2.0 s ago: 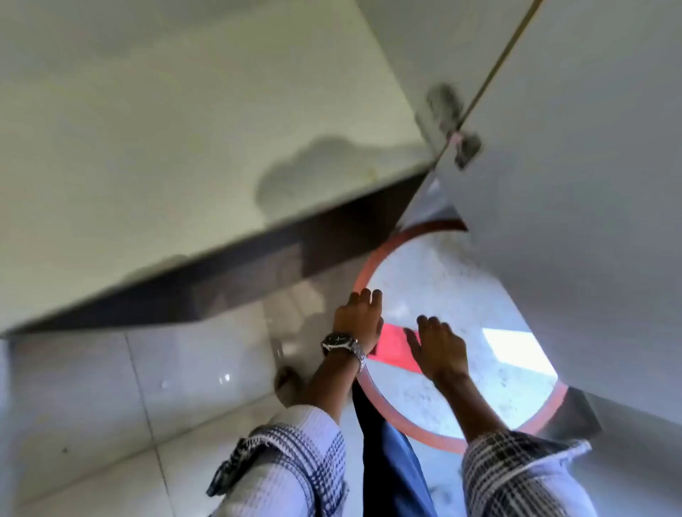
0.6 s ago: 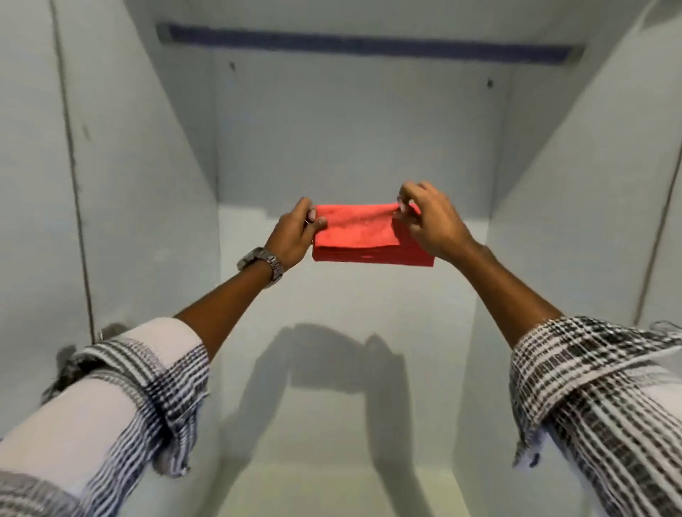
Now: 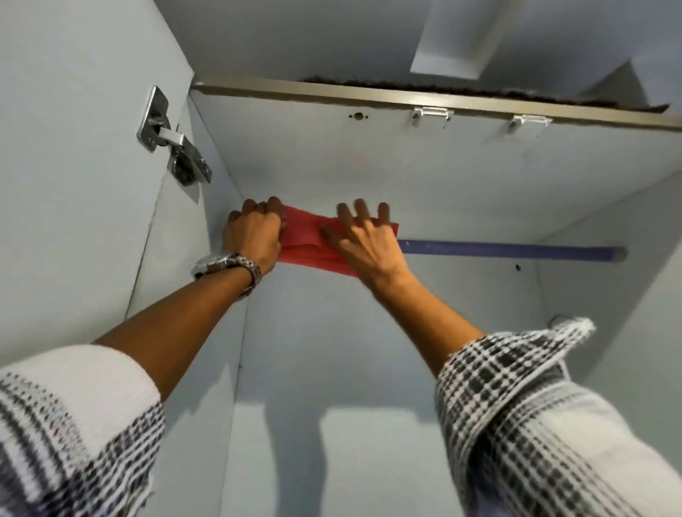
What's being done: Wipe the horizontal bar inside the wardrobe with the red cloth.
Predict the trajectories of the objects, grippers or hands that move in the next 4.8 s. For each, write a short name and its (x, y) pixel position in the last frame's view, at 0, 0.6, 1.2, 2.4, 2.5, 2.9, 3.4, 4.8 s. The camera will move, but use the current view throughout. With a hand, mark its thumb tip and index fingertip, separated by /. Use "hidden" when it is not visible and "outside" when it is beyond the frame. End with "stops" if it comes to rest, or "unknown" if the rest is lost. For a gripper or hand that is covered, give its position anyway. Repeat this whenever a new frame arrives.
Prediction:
red cloth: (318, 241) (344, 249) (472, 253) (412, 250) (380, 247) (330, 237) (413, 247) (461, 247)
left hand: (270, 232)/(271, 215) (283, 233)/(261, 238) (427, 259)/(400, 236) (343, 260)/(331, 234) (307, 260)/(295, 233) (263, 264)/(249, 226) (352, 263)/(329, 231) (359, 268)/(350, 234)
right hand: (346, 237)/(329, 221) (312, 253)/(300, 225) (444, 260)/(452, 227) (375, 258)/(385, 229) (343, 256)/(354, 227) (286, 243)/(305, 224) (377, 252)/(399, 229) (422, 234)/(441, 234)

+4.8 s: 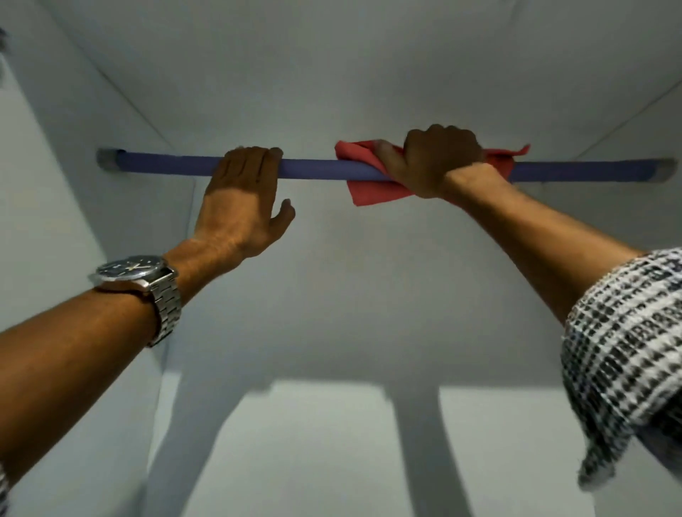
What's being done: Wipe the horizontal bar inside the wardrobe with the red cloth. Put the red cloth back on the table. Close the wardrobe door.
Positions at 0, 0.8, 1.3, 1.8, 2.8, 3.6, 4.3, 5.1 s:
red cloth: (426, 168) (218, 168) (368, 339) hidden hidden hidden hidden hidden
left hand: (288, 202)/(271, 155) (157, 196)/(140, 125) (297, 343)/(319, 301) unknown
right hand: (370, 150)/(405, 157) (175, 206)/(185, 144) (427, 348)/(408, 307) unknown

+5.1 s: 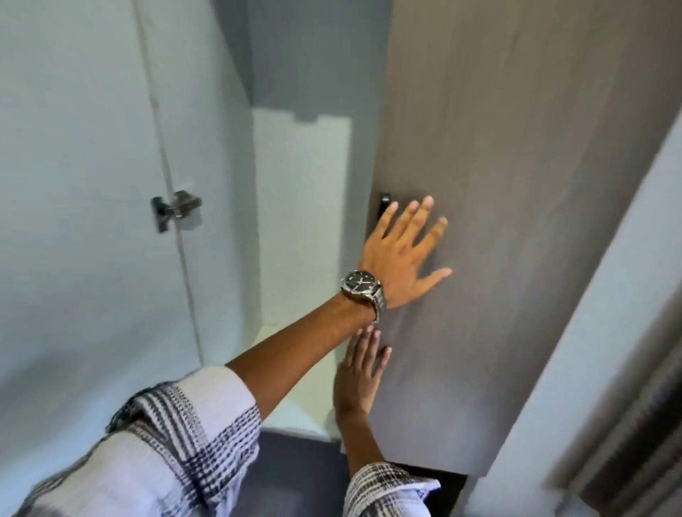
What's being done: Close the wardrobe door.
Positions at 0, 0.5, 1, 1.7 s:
wooden wardrobe door with lock: (501, 235) (352, 365) stops
wooden wardrobe door: (80, 245) (80, 245) (229, 274) (250, 224)
left hand: (441, 263)/(436, 214) outside (132, 221)/(67, 149) (384, 219)/(362, 179)
right hand: (347, 362)/(364, 331) outside (180, 453)/(184, 422) (336, 325)/(366, 302)

